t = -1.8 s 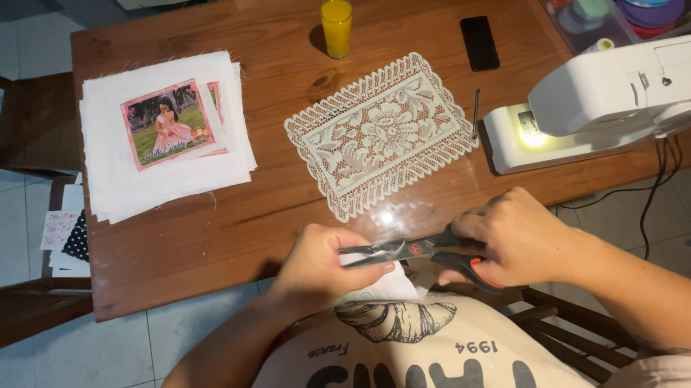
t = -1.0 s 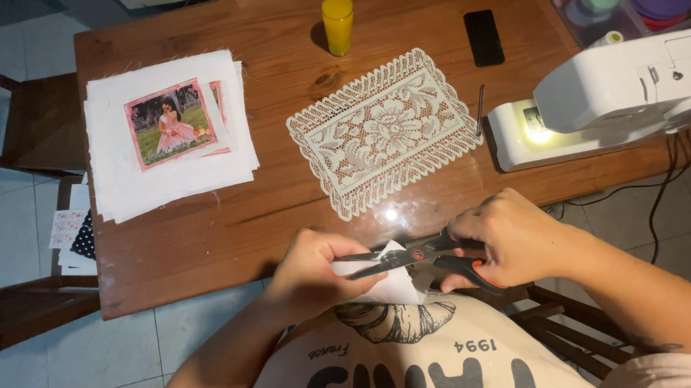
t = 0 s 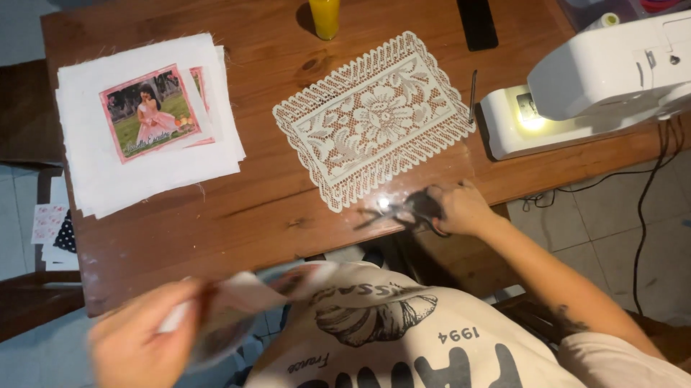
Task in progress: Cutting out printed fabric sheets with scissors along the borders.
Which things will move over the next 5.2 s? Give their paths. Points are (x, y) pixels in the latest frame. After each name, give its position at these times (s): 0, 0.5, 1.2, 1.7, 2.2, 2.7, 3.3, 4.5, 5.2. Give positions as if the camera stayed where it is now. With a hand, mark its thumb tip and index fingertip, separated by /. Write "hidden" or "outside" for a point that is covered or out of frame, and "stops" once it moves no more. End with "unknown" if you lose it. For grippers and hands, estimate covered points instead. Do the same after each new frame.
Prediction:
black-handled scissors: (402, 211) (279, 295) (433, 222) (467, 216) (373, 180) (391, 182) (406, 165) (451, 160) (459, 147)
rounded fabric sheet with pink-framed photo print: (240, 307) (180, 324) (380, 116) (377, 152) (360, 143) (355, 151) stops
left hand: (210, 292)/(213, 286) (101, 322)/(94, 316) (401, 170)/(418, 161) (348, 226)/(357, 211) (309, 188)/(312, 170) (270, 295)/(286, 270) (306, 226)/(309, 210) (240, 220)/(230, 201) (320, 211)/(318, 198)
right hand: (433, 222)/(427, 194) (306, 287)/(294, 280) (442, 236)/(448, 224) (449, 227)/(462, 230) (390, 200)/(397, 181) (409, 208)/(418, 187) (418, 187)/(429, 175) (450, 181)/(458, 173) (462, 165)/(478, 152)

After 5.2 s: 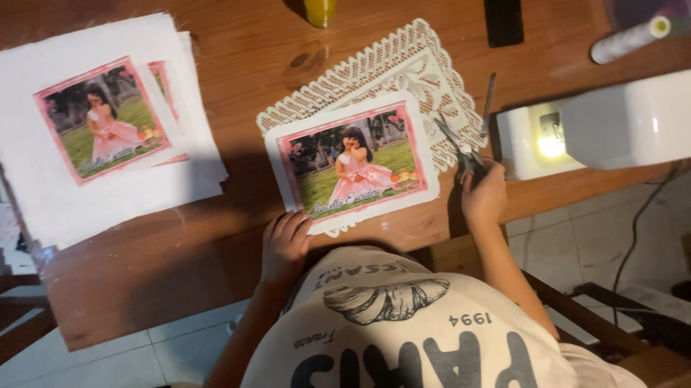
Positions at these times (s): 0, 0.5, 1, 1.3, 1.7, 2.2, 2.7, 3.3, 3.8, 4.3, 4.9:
black-handled scissors: (466, 156) (467, 159) (438, 135) (464, 125) (464, 133) (455, 154) (440, 160) (444, 154) (404, 159) (451, 147) (404, 208)
rounded fabric sheet with pink-framed photo print: (352, 163) (352, 163) (352, 163) (354, 165) (355, 167) (355, 166) (355, 166) (355, 166) (360, 160) (328, 129) (335, 159)
left hand: (314, 234)/(311, 219) (314, 235)/(311, 226) (270, 161)/(259, 151) (279, 147)/(269, 136) (271, 137)/(268, 131) (260, 163)/(261, 171) (273, 191)/(274, 200) (304, 221)/(298, 223) (301, 171)/(293, 181) (357, 151)/(357, 139) (328, 250)/(334, 236)
right hand: (468, 176)/(487, 164) (468, 176)/(486, 169) (434, 161)/(446, 155) (457, 143)/(464, 144) (466, 153)/(474, 145) (455, 177)/(463, 172) (447, 184)/(456, 174) (449, 176)/(457, 167) (409, 178)/(416, 170) (429, 158)/(431, 161) (400, 225)/(412, 220)

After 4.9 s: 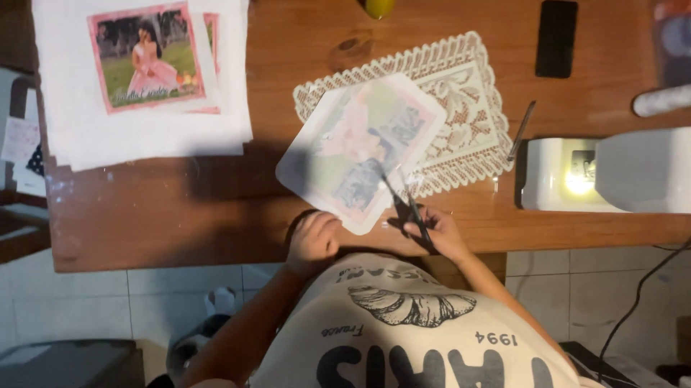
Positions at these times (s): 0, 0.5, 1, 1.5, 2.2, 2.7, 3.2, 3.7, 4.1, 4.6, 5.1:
black-handled scissors: (413, 210) (412, 255) (392, 256) (385, 253) (381, 252) (377, 251) (376, 251) (377, 251) (375, 250) (371, 247) (368, 246)
left hand: (330, 233)/(339, 221) (319, 231)/(316, 213) (325, 232)/(327, 229) (339, 230)/(339, 233) (345, 233)/(344, 234) (347, 232)/(345, 233) (346, 233)/(343, 234) (345, 236)/(346, 239) stops
right hand: (406, 226)/(419, 225) (421, 274)/(430, 277) (407, 271)/(412, 275) (398, 269)/(399, 272) (396, 268)/(397, 271) (391, 268)/(392, 270) (390, 266)/(392, 267) (390, 267)/(394, 270) (387, 266)/(391, 268) (381, 263)/(387, 265) (375, 260)/(383, 262)

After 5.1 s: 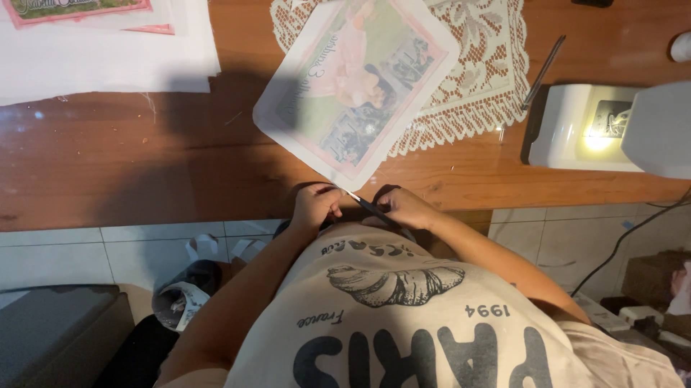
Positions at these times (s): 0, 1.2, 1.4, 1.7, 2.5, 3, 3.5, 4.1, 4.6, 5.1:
black-handled scissors: (363, 203) (359, 203) (359, 202) (357, 202) (352, 201) (350, 200) (348, 200) (346, 199) stops
rounded fabric sheet with pink-framed photo print: (355, 87) (355, 89) (355, 90) (355, 93) (356, 98) stops
left hand: (339, 198)/(341, 198) (339, 197)/(338, 200) (337, 199)/(338, 199) (341, 203)/(344, 198) (349, 203)/(348, 202) (353, 206)/(349, 206) (327, 199)/(324, 189) (329, 193)/(330, 190) (331, 196)/(333, 194) (334, 202)/(332, 199)
right hand: (371, 218)/(378, 220) (365, 220)/(373, 219) (367, 220)/(376, 221) (362, 222)/(372, 222) (359, 223)/(367, 224) (355, 223)/(369, 223) (357, 221)/(368, 223) (354, 220)/(364, 221) stops

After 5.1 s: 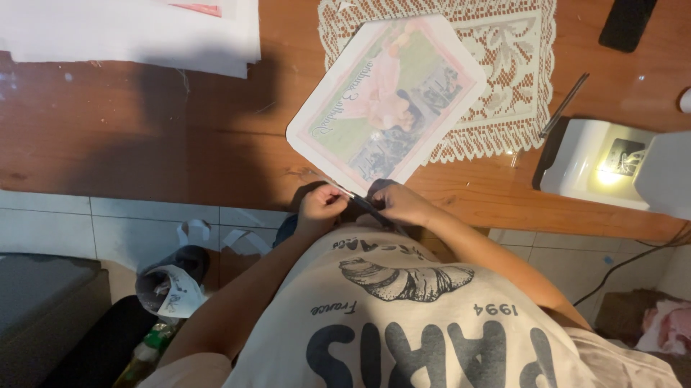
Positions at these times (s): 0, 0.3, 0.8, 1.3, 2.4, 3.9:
black-handled scissors: (357, 198) (392, 184) (410, 118) (416, 192) (490, 173) (408, 216)
rounded fabric sheet with pink-framed photo print: (385, 108) (384, 107) (385, 107) (403, 137) (444, 102) (433, 84)
left hand: (349, 201)/(347, 199) (262, 236)/(256, 231) (366, 208)/(376, 195) (368, 206)/(364, 198) (409, 162)/(423, 133) (355, 152)/(357, 152)
right hand: (366, 221)/(376, 220) (413, 211)/(410, 201) (438, 138)/(444, 106) (435, 210)/(444, 184) (470, 185)/(480, 200) (414, 237)/(419, 244)

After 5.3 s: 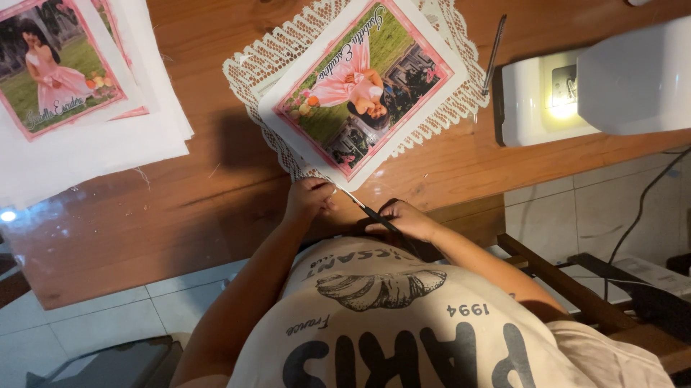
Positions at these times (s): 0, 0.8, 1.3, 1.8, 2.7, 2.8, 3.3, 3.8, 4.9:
black-handled scissors: (366, 210) (364, 209) (360, 209) (355, 207) (349, 204) (349, 203) (345, 199) (335, 197) (323, 189)
rounded fabric sheet with pink-framed photo print: (362, 92) (363, 92) (362, 93) (363, 95) (361, 101) (361, 101) (362, 101) (363, 103) (355, 105)
left hand: (335, 190)/(334, 187) (336, 193)/(337, 192) (338, 199)/(340, 195) (339, 202)/(341, 194) (343, 203)/(344, 198) (343, 203)/(345, 199) (344, 205)/(347, 202) (347, 203)/(348, 204) (345, 205)/(344, 212)
right hand: (370, 228)/(383, 231) (366, 230)/(382, 233) (360, 228)/(379, 232) (357, 229)/(377, 231) (348, 224)/(371, 226) (349, 224)/(371, 226) (345, 221)/(363, 221) (336, 221)/(357, 223) (331, 211)/(340, 211)

